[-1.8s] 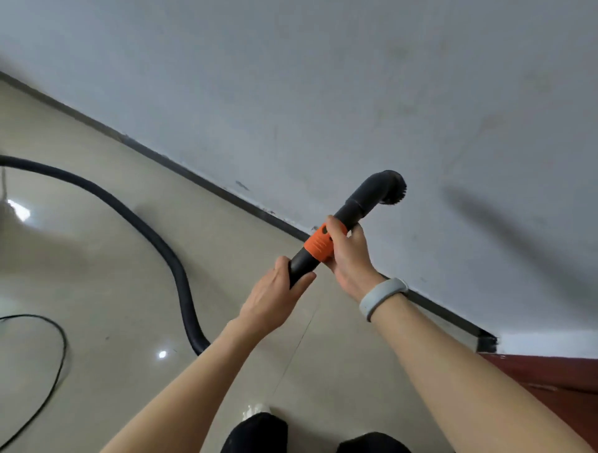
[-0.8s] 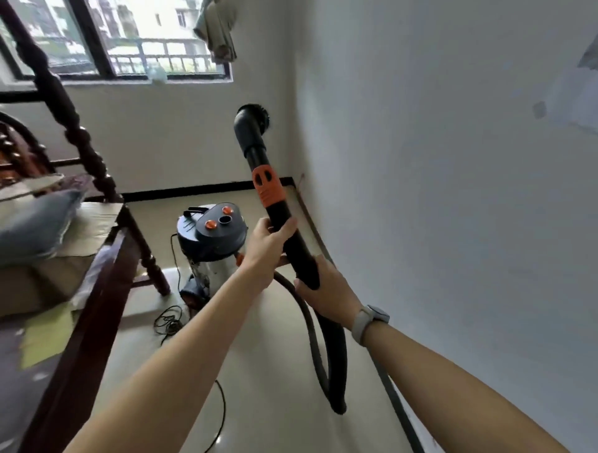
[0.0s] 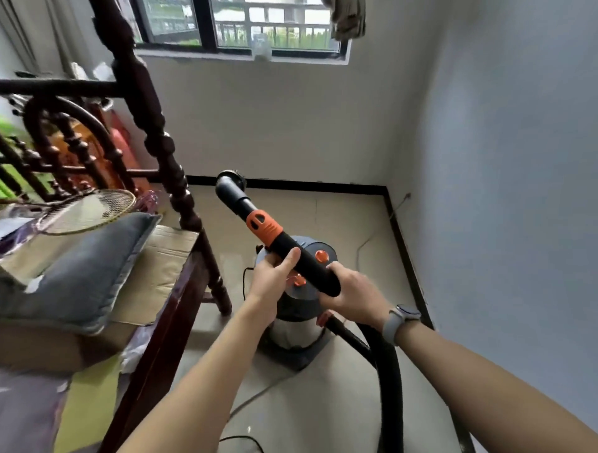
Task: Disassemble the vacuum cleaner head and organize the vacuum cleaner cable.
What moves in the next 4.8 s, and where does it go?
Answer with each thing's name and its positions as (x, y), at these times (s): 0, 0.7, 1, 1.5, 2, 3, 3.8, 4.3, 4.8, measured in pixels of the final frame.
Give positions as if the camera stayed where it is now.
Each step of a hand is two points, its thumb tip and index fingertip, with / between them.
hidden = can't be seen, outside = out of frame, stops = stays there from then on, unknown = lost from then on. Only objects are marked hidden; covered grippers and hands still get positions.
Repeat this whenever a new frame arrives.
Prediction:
black vacuum hose with wand and brush nozzle: (336, 288) (343, 247) (338, 250) (346, 251) (363, 249) (310, 209) (283, 203) (288, 211) (288, 196)
left hand: (297, 248)/(296, 247) (299, 273)/(293, 285) (297, 277)/(294, 290) (314, 254)/(305, 266) (317, 256)/(317, 267) (317, 251)/(311, 247) (268, 228)/(261, 222) (255, 230)/(253, 219) (268, 209)/(271, 196)
right hand: (315, 291)/(323, 276) (331, 247)/(336, 243) (327, 250)/(330, 246) (333, 249)/(338, 247) (351, 245)/(356, 244) (306, 182)/(309, 186) (315, 182)/(312, 190) (338, 195)/(346, 194) (310, 186)/(308, 193)

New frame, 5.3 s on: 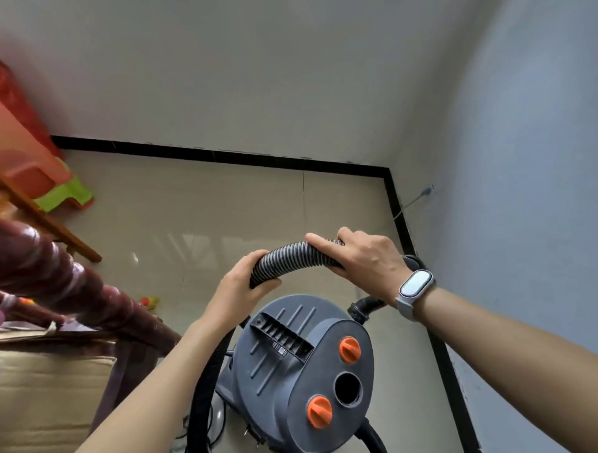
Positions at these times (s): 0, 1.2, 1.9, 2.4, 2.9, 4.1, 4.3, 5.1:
black vacuum hose with wand and brush nozzle: (294, 256) (291, 305) (262, 299) (255, 304) (262, 313) (256, 320) (255, 322) (262, 311)
left hand: (279, 280)/(273, 254) (269, 314)/(263, 290) (239, 320)/(235, 304) (240, 322)/(234, 300) (251, 324)/(248, 314) (253, 329)/(242, 313) (253, 329)/(234, 303) (301, 287)/(285, 279)
right hand: (325, 258)/(310, 232) (311, 320)/(323, 305) (292, 290)/(286, 275) (257, 301)/(259, 287) (274, 304)/(271, 295) (268, 312)/(256, 311) (266, 311)/(255, 313) (312, 291)/(306, 274)

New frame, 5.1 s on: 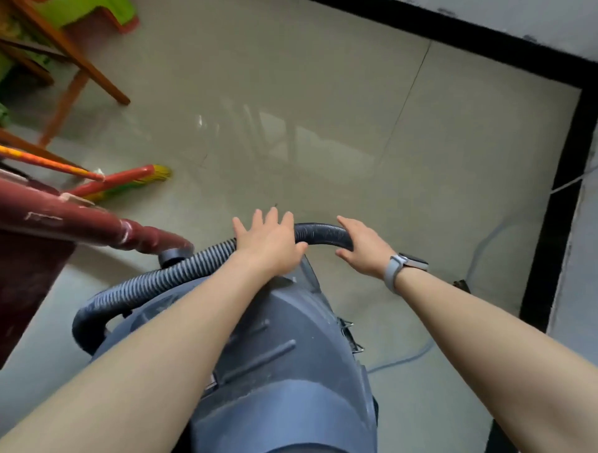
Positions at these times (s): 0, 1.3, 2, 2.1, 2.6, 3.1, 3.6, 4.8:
black vacuum hose with wand and brush nozzle: (229, 250) (381, 281) (400, 298) (404, 289) (410, 293) (391, 314) (391, 295) (388, 311)
left hand: (306, 240)/(287, 213) (388, 296)/(407, 265) (420, 365)/(445, 299) outside/(451, 385) outside outside outside outside
right hand: (334, 249)/(338, 215) (440, 318)/(452, 307) (486, 444)/(509, 408) outside/(526, 439) outside outside outside outside

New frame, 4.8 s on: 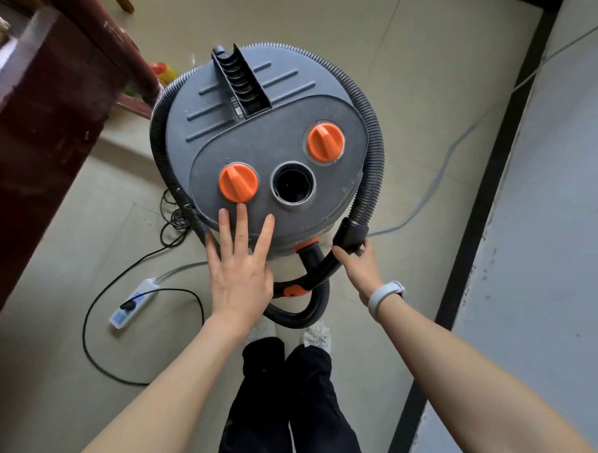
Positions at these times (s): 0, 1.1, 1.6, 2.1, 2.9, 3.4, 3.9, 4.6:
black vacuum hose with wand and brush nozzle: (373, 154) (216, 270) stops
black power cord with plug: (175, 227) (175, 227) (160, 247) (163, 247) (164, 311) outside outside outside
left hand: (259, 267)/(265, 214) (86, 396)/(74, 375) (130, 315)/(115, 304) (130, 309)/(118, 299) (88, 365)/(98, 362) outside unknown
right hand: (334, 247)/(351, 237) (120, 360)/(116, 334) (122, 309)/(122, 301) (107, 298)/(116, 296) (127, 253)/(125, 262) outside unknown

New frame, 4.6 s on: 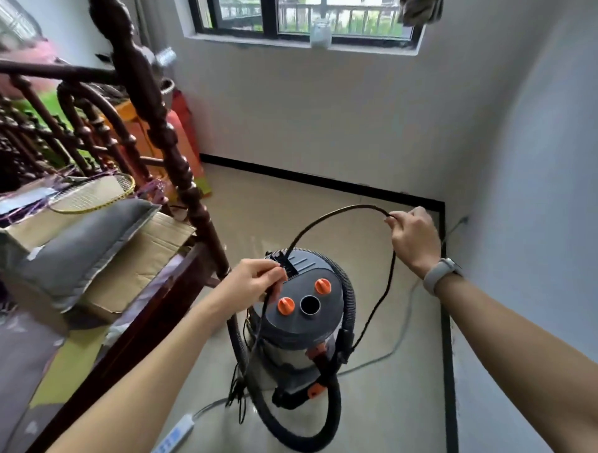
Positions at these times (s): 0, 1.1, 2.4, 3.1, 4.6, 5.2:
black power cord with plug: (332, 214) (368, 164) (311, 192) (252, 259) (246, 315) (301, 331)
left hand: (281, 269)/(283, 283) (354, 140)/(353, 135) (268, 190)/(270, 190) (225, 269)/(229, 270) (239, 311)/(249, 287) (256, 333)/(254, 336)
right hand: (389, 218)/(387, 218) (383, 153)/(374, 155) (353, 181)/(353, 183) (284, 251)/(281, 246) (250, 325)/(244, 331) (339, 315)/(342, 318)

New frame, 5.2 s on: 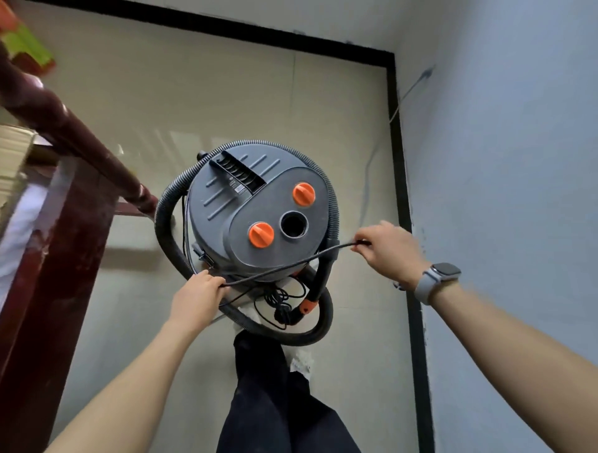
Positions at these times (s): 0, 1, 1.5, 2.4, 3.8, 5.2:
grey canister vacuum cleaner: (258, 213) (258, 213) (258, 213) (261, 207) (231, 136) (183, 29)
black vacuum hose with wand and brush nozzle: (243, 143) (243, 143) (243, 143) (240, 139) (157, 137) (186, 81)
black power cord with plug: (292, 264) (334, 235) (338, 182) (307, 147) (221, 184) hidden
left hand: (226, 281)/(223, 284) (213, 234)/(214, 236) (266, 200)/(257, 183) (285, 230)/(247, 204) (208, 135)/(198, 113) outside
right hand: (351, 238)/(352, 239) (352, 191)/(346, 187) (339, 190)/(334, 181) (293, 199)/(287, 171) (243, 144)/(248, 119) outside

